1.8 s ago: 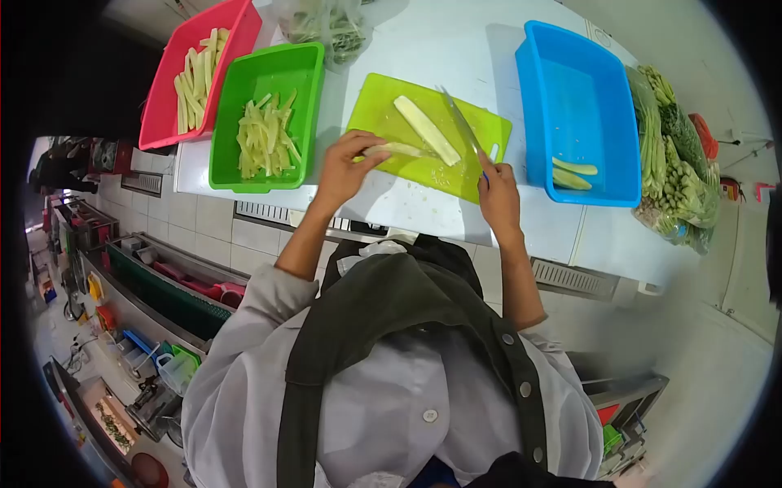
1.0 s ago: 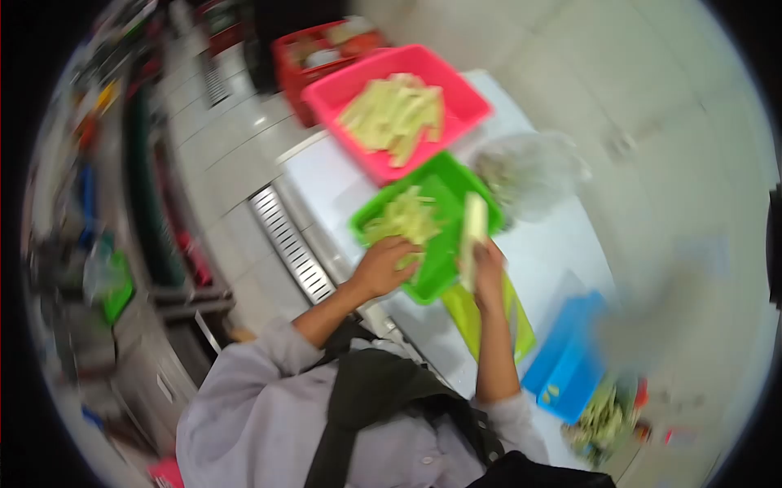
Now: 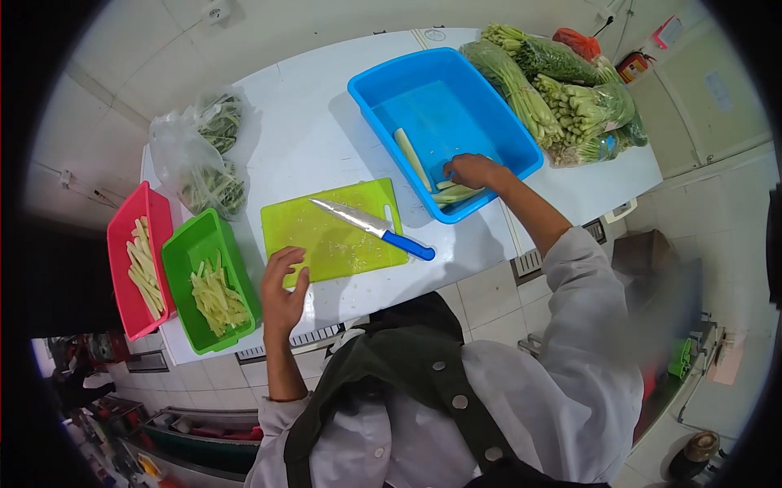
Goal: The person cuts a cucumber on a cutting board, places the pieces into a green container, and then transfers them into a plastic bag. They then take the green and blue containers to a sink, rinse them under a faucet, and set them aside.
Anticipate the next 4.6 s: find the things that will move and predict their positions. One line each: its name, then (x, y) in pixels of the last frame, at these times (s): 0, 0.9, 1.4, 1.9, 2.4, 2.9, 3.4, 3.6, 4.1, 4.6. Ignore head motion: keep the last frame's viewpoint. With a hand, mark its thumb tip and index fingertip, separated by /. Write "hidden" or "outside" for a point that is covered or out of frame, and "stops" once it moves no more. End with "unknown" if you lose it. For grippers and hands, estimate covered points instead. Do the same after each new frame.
blue-handled kitchen knife: (373, 227) (373, 227) (373, 227) (361, 219) (344, 238) (340, 237) (349, 267) (356, 273) (352, 262) (368, 278)
peeled cucumber piece: (451, 184) (452, 151) (296, 247) (298, 232) (306, 249) (307, 249) (305, 249) stops
left hand: (304, 272)/(303, 252) (318, 287)/(315, 268) (307, 232)/(286, 219) (309, 236)/(297, 225) (305, 226)/(298, 216) (304, 222)/(299, 216) (302, 223)/(299, 217) (305, 224)/(299, 217) (319, 266)/(309, 255) (313, 266)/(310, 245)
right hand: (458, 184)/(450, 175) (466, 140)/(458, 142) (318, 249)/(311, 235) (389, 246)/(382, 222) (353, 265)/(346, 235) (346, 261)/(336, 232) (356, 292)/(349, 261) (367, 300)/(358, 271) (370, 284)/(357, 260) (387, 294)/(370, 270)

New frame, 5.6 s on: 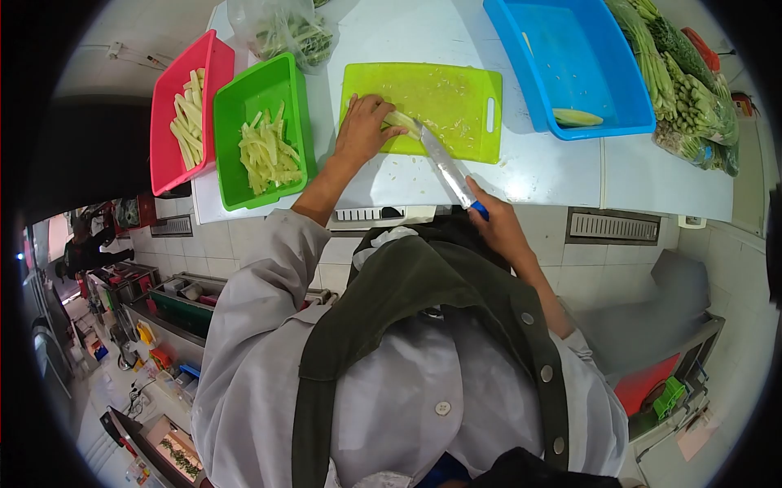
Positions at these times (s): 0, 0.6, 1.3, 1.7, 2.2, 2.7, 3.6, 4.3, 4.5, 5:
blue-handled kitchen knife: (456, 179) (455, 144) (444, 149) (451, 167) (467, 182) (495, 123) (480, 111) stops
peeled cucumber piece: (395, 118) (426, 137) (426, 143) (425, 129) (425, 113) (425, 118) (415, 119) (408, 114) (414, 110) (335, 123)
left hand: (401, 131)/(394, 108) (422, 116)/(409, 110) (417, 115)/(412, 107) (418, 108)/(412, 99) (417, 95)/(409, 82) (414, 104)/(406, 91) (253, 138)/(244, 128) (405, 128)/(389, 120) (418, 129)/(401, 118) (327, 115)/(337, 122)
right hand: (471, 214)/(470, 177) (465, 178)/(466, 147) (454, 180)/(457, 146) (466, 203)/(466, 169) (487, 214)/(484, 181) (516, 168)/(515, 142) (408, 98)/(395, 79) (409, 82)/(408, 78) (425, 83)/(424, 78) (441, 113)/(425, 103)

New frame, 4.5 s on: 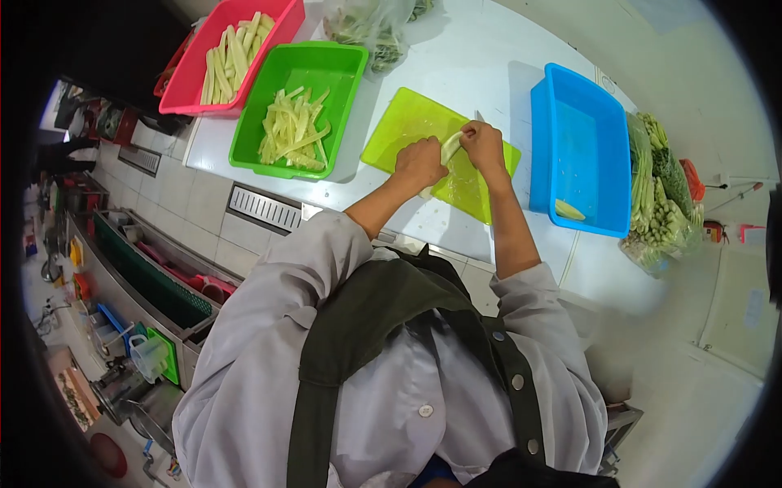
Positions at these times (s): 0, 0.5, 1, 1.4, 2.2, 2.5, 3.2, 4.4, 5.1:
blue-handled kitchen knife: (480, 123) (480, 123) (480, 123) (480, 123) (480, 123) (498, 150) (501, 147) (473, 152) (494, 181)
peeled cucumber piece: (445, 154) (387, 134) (238, 48) hidden hidden hidden hidden hidden hidden
peeled cucumber piece: (568, 211) (568, 211) (568, 211) (557, 207) (428, 148) (417, 139) (429, 156) (428, 158) (432, 163)
left hand: (442, 172)/(431, 156) (387, 124)/(387, 135) (238, 54)/(236, 36) (421, 99)/(419, 86) (439, 135)/(422, 112) (427, 134)/(425, 104) (431, 127)/(424, 116) (430, 130)/(424, 123) (421, 145)/(442, 134)
right hand: (464, 136)/(464, 131) (466, 167)/(456, 152) (561, 163)/(562, 150) (566, 216)/(557, 202) (434, 173)/(438, 156) (491, 205)/(505, 184) (473, 188)/(474, 161) (464, 210)/(466, 180) (474, 229)/(474, 202)

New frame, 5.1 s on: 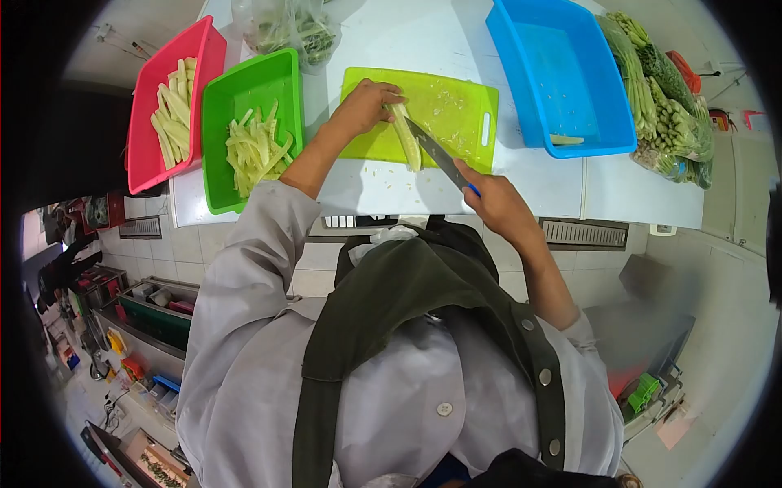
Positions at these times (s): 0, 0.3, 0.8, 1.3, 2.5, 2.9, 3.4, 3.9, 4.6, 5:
blue-handled kitchen knife: (448, 166) (450, 185) (481, 217) (469, 152) (442, 150) (446, 195) (465, 247) (464, 101) stops
peeled cucumber piece: (406, 134) (406, 133) (412, 132) (418, 127) (420, 132) (420, 130) (421, 130) (421, 129) (238, 96) hidden
thin cucumber core strip: hidden hidden hidden hidden hidden hidden hidden (360, 131) (260, 169) (272, 161)
left hand: (388, 119)/(406, 100) (390, 119)/(405, 101) (391, 119)/(397, 100) (417, 131)/(402, 121) (419, 109)/(414, 99) (420, 109)/(417, 99) (416, 110)/(410, 96) (348, 117)/(344, 103) (247, 195)/(238, 185) (255, 186)/(248, 175)
right hand: (469, 192)/(460, 163) (470, 214)/(464, 182) (500, 246)/(493, 212) (477, 178)/(479, 151) (443, 172)/(449, 145) (454, 226)/(457, 196) (489, 276)/(479, 249) (472, 145)/(476, 122) (232, 108)/(233, 90) (271, 126)/(258, 116)

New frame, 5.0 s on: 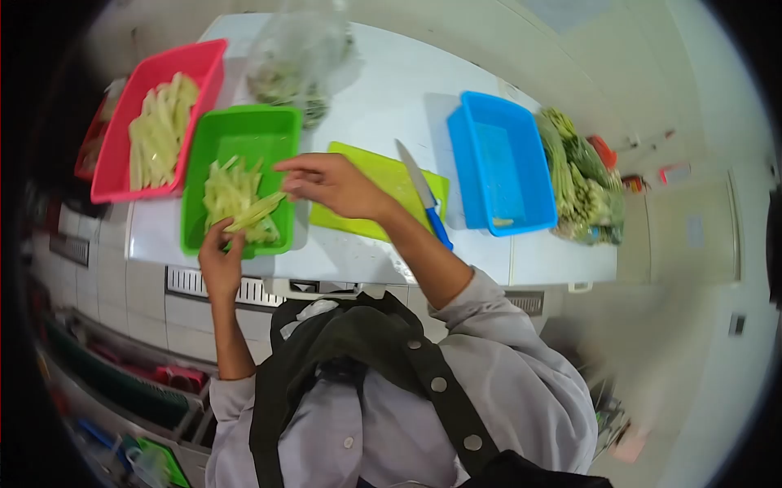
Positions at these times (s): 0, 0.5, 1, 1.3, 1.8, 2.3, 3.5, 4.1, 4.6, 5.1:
blue-handled kitchen knife: (425, 195) (425, 195) (425, 195) (425, 195) (421, 188) (398, 202) (382, 203) (396, 248) (405, 240) (440, 257)
peeled cucumber piece: (503, 222) (489, 221) (514, 191) (391, 187) (364, 183) (366, 186) (361, 191) (362, 188) (363, 201) (374, 195)
left hand: (239, 233)/(232, 221) (321, 212)/(316, 199) (401, 224)/(398, 210) (389, 188)/(370, 171) (356, 183)/(355, 163) (365, 174)/(361, 162) (363, 167)/(360, 161) (360, 172)/(365, 160) (350, 197)/(364, 184) (361, 200)/(361, 191)
right hand: (299, 178)/(286, 165) (490, 222)/(494, 221) (517, 203)/(515, 208) (397, 216)/(393, 199) (429, 215)/(433, 194) (403, 218)/(405, 194) (388, 216)/(389, 194) (409, 262)/(403, 240) (421, 253)/(413, 229) (458, 277)/(450, 254)

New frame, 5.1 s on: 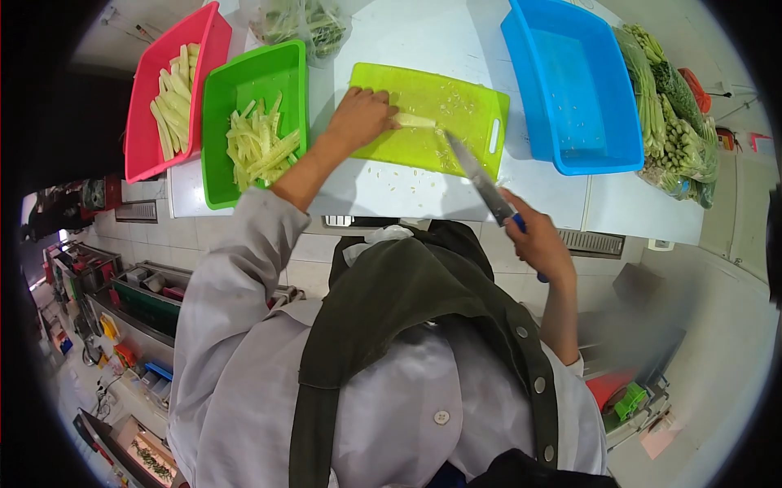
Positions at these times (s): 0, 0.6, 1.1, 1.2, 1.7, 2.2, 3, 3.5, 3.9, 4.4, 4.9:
blue-handled kitchen knife: (490, 195) (448, 153) (428, 146) (427, 154) (427, 222) (494, 184) (436, 162) (436, 160) (427, 160) (440, 194) (442, 197)
peeled cucumber piece: (406, 120) (405, 133) (406, 136) (405, 136) (407, 132) (404, 132) (401, 134) (401, 132) stops
left hand: (394, 126)/(394, 114) (407, 116)/(398, 108) (404, 114)/(401, 110) (404, 114)/(401, 112) (404, 115)/(399, 110) (401, 122)/(394, 103) (405, 178)/(405, 153) (397, 145)/(386, 117) stops
right hand: (508, 224)/(502, 193) (453, 178)/(454, 149) (434, 171)/(437, 144) (433, 179)/(437, 152) (450, 242)/(445, 210) (504, 212)/(500, 182) (452, 188)/(449, 156) (453, 185)/(448, 155) (445, 185)/(440, 156) (463, 218)/(455, 187) (458, 218)/(451, 187)

